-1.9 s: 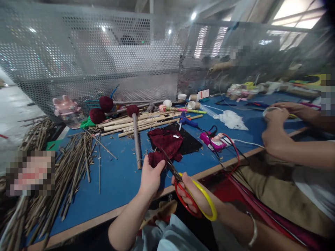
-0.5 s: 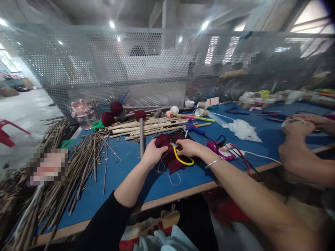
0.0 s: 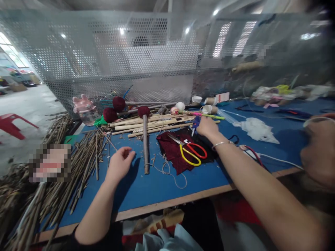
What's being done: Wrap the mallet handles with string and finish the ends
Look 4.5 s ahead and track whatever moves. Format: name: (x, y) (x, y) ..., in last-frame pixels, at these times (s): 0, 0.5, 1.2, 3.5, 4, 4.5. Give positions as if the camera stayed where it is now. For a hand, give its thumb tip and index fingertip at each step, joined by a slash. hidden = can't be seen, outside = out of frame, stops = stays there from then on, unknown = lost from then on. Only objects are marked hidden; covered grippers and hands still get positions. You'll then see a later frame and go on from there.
mallet with maroon head and grey string-wrapped handle: (146, 136) (146, 136) (140, 131) stops
blue hot glue gun: (198, 123) (202, 108) (166, 195) hidden hidden (162, 180)
left hand: (135, 150)/(133, 150) (145, 160)/(139, 150) (141, 138)/(148, 138) (144, 139)/(150, 138) stops
right hand: (197, 129)/(199, 124) (200, 113)/(201, 113) (182, 198)/(174, 189) unknown

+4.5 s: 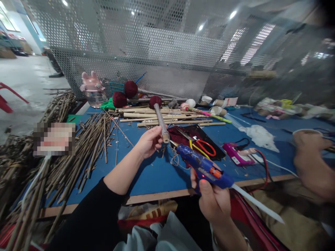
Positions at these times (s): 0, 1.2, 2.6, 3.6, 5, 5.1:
mallet with maroon head and grey string-wrapped handle: (160, 119) (159, 118) (160, 123) (158, 123) (155, 124) (154, 124)
blue hot glue gun: (205, 168) (208, 150) hidden (207, 154) (210, 127) (210, 127)
left hand: (163, 128)/(167, 128) (163, 128)/(167, 128) (166, 131)/(164, 135) (166, 133)/(165, 135) (161, 132)/(163, 131) (160, 133)/(163, 131)
right hand: (204, 176)/(195, 171) (213, 161)/(204, 168) unknown

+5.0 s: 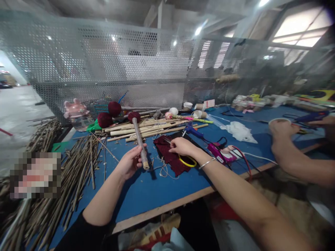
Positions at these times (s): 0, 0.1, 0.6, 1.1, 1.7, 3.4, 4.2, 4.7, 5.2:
small maroon cloth piece: (163, 145) (163, 145) (161, 150) (158, 178) (157, 182) (139, 168) (133, 181) (126, 178) (128, 179)
mallet with maroon head and grey string-wrapped handle: (139, 139) (139, 139) (138, 138) (139, 140) (138, 140) (135, 137) (129, 143) stops
left hand: (144, 147)/(147, 145) (143, 147)/(147, 145) (143, 147)/(147, 145) (143, 147)/(147, 146) (144, 147)/(148, 146) (144, 147)/(146, 148) (132, 154)/(137, 151) (133, 151)/(137, 151) (133, 152)/(137, 151)
right hand: (169, 151)/(172, 151) (170, 149)/(173, 151) (169, 149)/(169, 146) (168, 168)/(165, 161) (167, 188)/(167, 189) (148, 175)/(146, 178) (150, 182)/(141, 170) (132, 178)/(132, 170) (137, 175)/(136, 171)

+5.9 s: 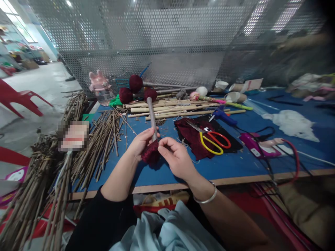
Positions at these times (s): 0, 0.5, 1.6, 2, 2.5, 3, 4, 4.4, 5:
small maroon cloth piece: (152, 153) (155, 153) (161, 143) (154, 151) (148, 150) (147, 149) (148, 149) (150, 146) (148, 146)
mallet with maroon head and grey string-wrapped handle: (152, 119) (152, 118) (157, 116) (156, 120) (151, 120) (151, 119) (163, 119) (165, 116) (164, 116)
left hand: (154, 128)/(158, 129) (155, 128)/(158, 128) (135, 128)/(142, 139) (159, 151)/(164, 161) (147, 153)/(152, 154) (142, 153)/(146, 151) (151, 154)/(136, 135) (153, 154)/(151, 147) (149, 156)/(149, 151)
right hand: (159, 147)/(160, 150) (168, 146)/(168, 139) (164, 146)/(161, 145) (159, 154)/(155, 152) (163, 151)/(152, 146) (156, 156)/(148, 150) (160, 139)/(151, 133) (157, 138)/(148, 136) (157, 138)/(148, 137)

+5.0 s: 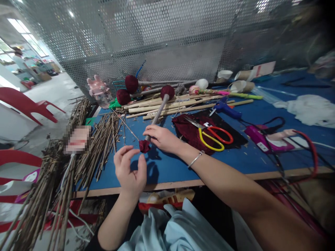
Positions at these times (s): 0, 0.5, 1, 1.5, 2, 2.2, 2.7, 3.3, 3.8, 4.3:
left hand: (141, 156)/(141, 151) (144, 151)/(145, 149) (141, 153)/(142, 145) (138, 151)/(140, 139) (142, 150)/(154, 155) (142, 148)/(147, 148) (140, 141)/(142, 144) (145, 150)/(144, 143) (141, 148)/(142, 148) (146, 149)/(145, 146)
right hand: (152, 137)/(143, 137) (151, 138)/(142, 138) (155, 148)/(141, 138) (149, 147)/(143, 147) (150, 143)/(144, 142) (150, 144)/(144, 144) (146, 145)/(142, 146) (148, 146)/(143, 139) (145, 132)/(146, 140) (143, 136)/(147, 141)

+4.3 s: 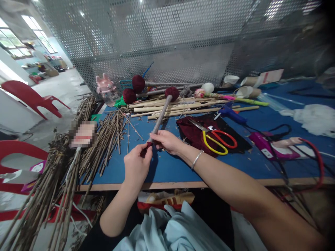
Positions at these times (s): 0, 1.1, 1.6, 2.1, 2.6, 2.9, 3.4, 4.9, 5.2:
small maroon cloth piece: (148, 146) (148, 146) (149, 145) (158, 148) (166, 157) (187, 169) hidden (219, 134) (220, 142)
mallet with maroon head and grey string-wrapped handle: (162, 115) (153, 117) (157, 116) (160, 117) (161, 119) (159, 119) (125, 97) (88, 171) (104, 143)
left hand: (150, 148)/(149, 144) (145, 145)/(148, 146) (147, 144)/(150, 145) (155, 148)/(161, 150) (171, 125)/(170, 132) (176, 135)/(177, 138) (261, 248)/(236, 218) (211, 152)/(206, 144) (213, 157)/(204, 146)
right hand: (148, 135)/(151, 140) (153, 146)/(154, 150) (153, 144)/(154, 146) (157, 144)/(161, 145) (165, 148)/(170, 150) (180, 159)/(178, 165) (218, 192)/(220, 195) (250, 137)/(232, 137) (235, 137)/(230, 135)

